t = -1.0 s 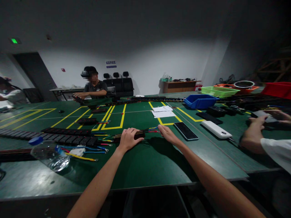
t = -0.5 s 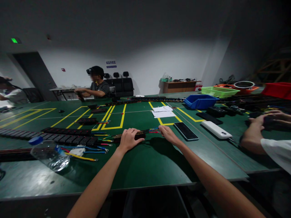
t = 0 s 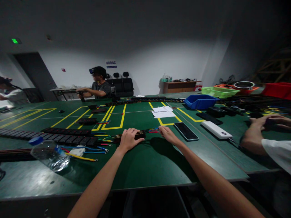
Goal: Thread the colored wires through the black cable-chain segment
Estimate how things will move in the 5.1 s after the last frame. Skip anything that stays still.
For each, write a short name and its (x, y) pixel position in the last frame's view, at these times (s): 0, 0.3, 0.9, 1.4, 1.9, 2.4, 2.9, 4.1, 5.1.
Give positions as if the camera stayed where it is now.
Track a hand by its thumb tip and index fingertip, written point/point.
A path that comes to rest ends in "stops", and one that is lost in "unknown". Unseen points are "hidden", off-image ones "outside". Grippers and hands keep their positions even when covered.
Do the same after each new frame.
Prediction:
right hand: (158, 127)/(161, 132) (158, 127)/(162, 132) (159, 127)/(162, 132) (158, 127)/(161, 132) (159, 128)/(162, 132) (158, 128)/(161, 132) (158, 127)/(161, 132) (157, 128)/(159, 132) (155, 131)/(153, 129)

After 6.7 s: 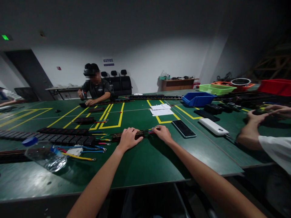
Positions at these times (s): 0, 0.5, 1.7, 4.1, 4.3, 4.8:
left hand: (143, 137)/(139, 132) (143, 136)/(139, 132) (143, 136)/(139, 132) (144, 136)/(140, 131) (144, 132)/(142, 128) (137, 124)/(135, 124)
right hand: (152, 129)/(153, 131) (153, 128)/(156, 133) (160, 123)/(161, 127) (220, 137)/(199, 138) (173, 116)/(167, 122) (154, 120)/(152, 121)

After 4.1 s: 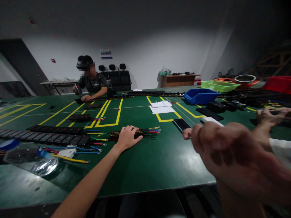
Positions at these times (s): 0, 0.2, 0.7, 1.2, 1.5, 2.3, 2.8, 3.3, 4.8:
bundle of colored wires with ring terminals: (153, 130) (153, 130) (153, 130) (143, 114) (142, 114) (142, 115) (141, 113) (142, 117) (142, 116)
left hand: (143, 135)/(139, 130) (143, 131)/(141, 127) (135, 123)/(133, 122) (133, 121)/(132, 120) stops
right hand: (257, 155)/(217, 150) (178, 117)/(171, 123) (154, 119)/(152, 119) (149, 114)/(147, 116) (150, 116)/(148, 115) (149, 117)/(147, 115) (149, 114)/(146, 112) (151, 118)/(149, 118) (150, 118)/(150, 120)

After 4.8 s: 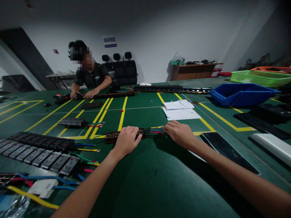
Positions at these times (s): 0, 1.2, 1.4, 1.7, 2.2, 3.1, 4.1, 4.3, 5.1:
right hand: (165, 130)/(165, 132) (168, 127)/(161, 123) (169, 132)/(161, 129) (169, 130)/(161, 128) (170, 128)/(162, 124) (165, 129)/(165, 132) (164, 128)/(162, 129) (165, 126)/(163, 128) (165, 130)/(161, 131)

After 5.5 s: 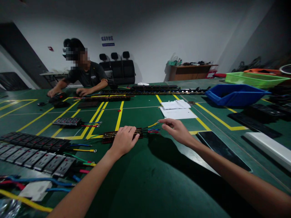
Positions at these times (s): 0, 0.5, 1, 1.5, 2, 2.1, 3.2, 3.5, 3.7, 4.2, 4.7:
right hand: (163, 125)/(158, 122) (163, 132)/(158, 126) (163, 126)/(157, 121) (163, 130)/(157, 122) (161, 131)/(159, 125) (161, 131)/(158, 125) (160, 138)/(158, 123) (163, 134)/(160, 126) (164, 128)/(162, 127) (162, 132)/(161, 134) (164, 128)/(162, 130)

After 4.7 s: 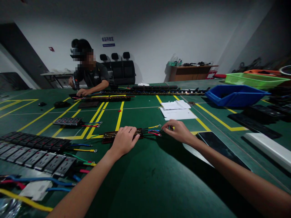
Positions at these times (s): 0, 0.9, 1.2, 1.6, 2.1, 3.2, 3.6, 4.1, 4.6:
right hand: (164, 128)/(162, 130) (166, 128)/(161, 126) (166, 127)/(159, 124) (162, 127)/(161, 131) (162, 127)/(160, 127) (164, 128)/(161, 127) (163, 126)/(162, 130) (162, 126)/(162, 130) (162, 126)/(159, 125)

